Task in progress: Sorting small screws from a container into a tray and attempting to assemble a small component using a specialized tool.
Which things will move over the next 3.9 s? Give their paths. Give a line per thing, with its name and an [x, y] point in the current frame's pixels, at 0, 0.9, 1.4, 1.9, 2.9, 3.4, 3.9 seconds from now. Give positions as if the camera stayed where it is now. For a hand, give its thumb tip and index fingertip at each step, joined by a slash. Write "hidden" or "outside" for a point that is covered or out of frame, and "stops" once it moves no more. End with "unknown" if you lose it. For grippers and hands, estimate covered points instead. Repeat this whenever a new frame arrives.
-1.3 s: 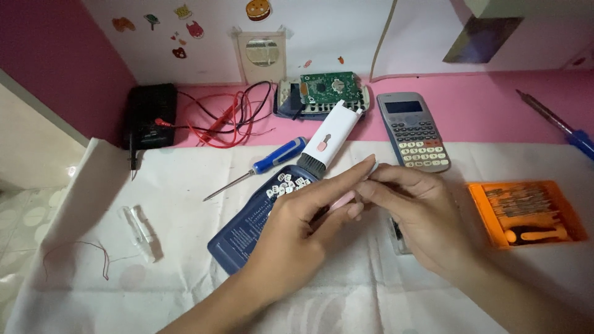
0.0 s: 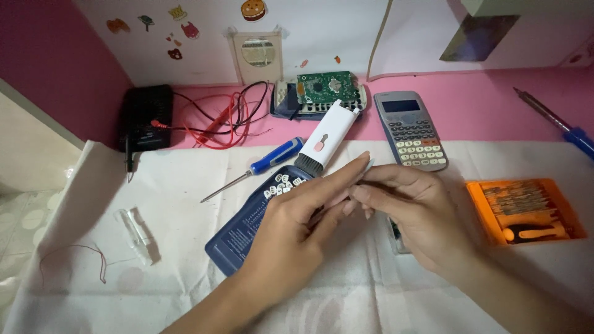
pink craft knife: [342, 195] [340, 194] [347, 192] [350, 194] [355, 205] [352, 201] [322, 193]
short thin wire: [357, 187] [355, 189] [360, 184] [363, 186] [373, 191] [371, 188] [361, 187]
left hand: [351, 206]/[364, 156] [351, 207]/[362, 158] [357, 208]/[366, 156] [356, 211]/[370, 162] [362, 219]/[382, 170] [357, 213]/[379, 168] [357, 203]/[364, 195]
right hand: [359, 194]/[352, 178] [363, 189]/[351, 175] [368, 185]/[364, 178] [363, 191]/[359, 189] [366, 195]/[364, 189] [369, 191]/[364, 184] [363, 192]/[347, 196]

